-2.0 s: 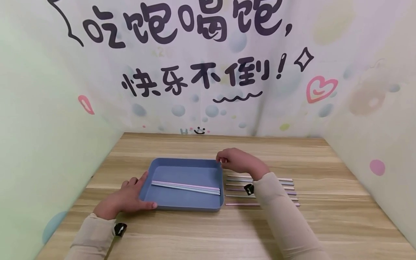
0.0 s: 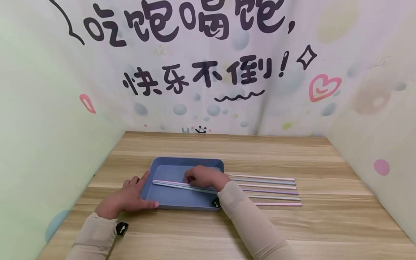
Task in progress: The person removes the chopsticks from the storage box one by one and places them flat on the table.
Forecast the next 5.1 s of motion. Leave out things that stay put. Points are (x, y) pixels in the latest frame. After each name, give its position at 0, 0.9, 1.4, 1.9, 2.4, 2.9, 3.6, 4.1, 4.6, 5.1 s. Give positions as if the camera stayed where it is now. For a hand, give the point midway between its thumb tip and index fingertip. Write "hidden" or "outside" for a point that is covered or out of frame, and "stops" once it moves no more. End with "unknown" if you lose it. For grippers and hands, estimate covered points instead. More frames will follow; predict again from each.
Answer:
pink chopstick: (187, 184) (187, 182) (187, 182) (188, 172) (198, 167) (223, 164) (250, 166) (259, 169) (261, 172) (261, 172)
right hand: (189, 184) (188, 183) (188, 181) (191, 173) (201, 167) (224, 165) (250, 166) (262, 170) (261, 173) (260, 172)

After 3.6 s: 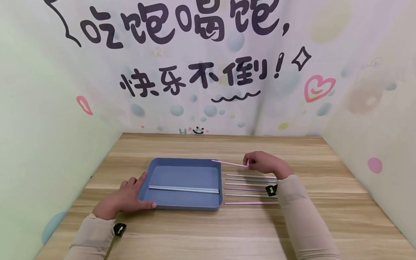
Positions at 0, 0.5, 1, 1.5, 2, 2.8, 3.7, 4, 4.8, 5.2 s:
pink chopstick: (246, 166) (256, 169) (257, 172) stops
right hand: (247, 166) (258, 169) (258, 173) (256, 172) (242, 167) (206, 166) (187, 180) (186, 184) stops

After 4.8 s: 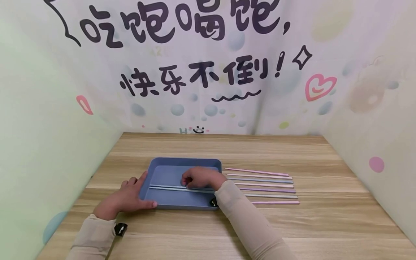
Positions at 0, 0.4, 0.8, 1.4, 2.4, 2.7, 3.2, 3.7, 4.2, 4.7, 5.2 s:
light blue chopstick: (185, 187) (184, 187) (185, 185) (186, 179) (202, 170) (220, 169) (244, 167) (259, 167) stops
right hand: (187, 187) (186, 187) (187, 186) (188, 179) (205, 171) (222, 169) (246, 167) (260, 167) (260, 168) (259, 169) (265, 171)

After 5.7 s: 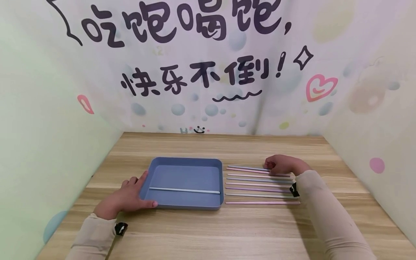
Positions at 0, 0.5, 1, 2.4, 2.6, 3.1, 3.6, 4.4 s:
right hand: (268, 172) (269, 168) (264, 164) (196, 173) (192, 177) (186, 185) stops

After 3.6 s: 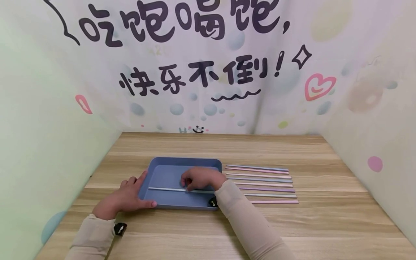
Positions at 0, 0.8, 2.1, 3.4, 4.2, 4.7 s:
pale green chopstick: (184, 190) (185, 187) (199, 169) (253, 164) (257, 164) (257, 164)
right hand: (186, 189) (187, 187) (203, 170) (254, 164) stops

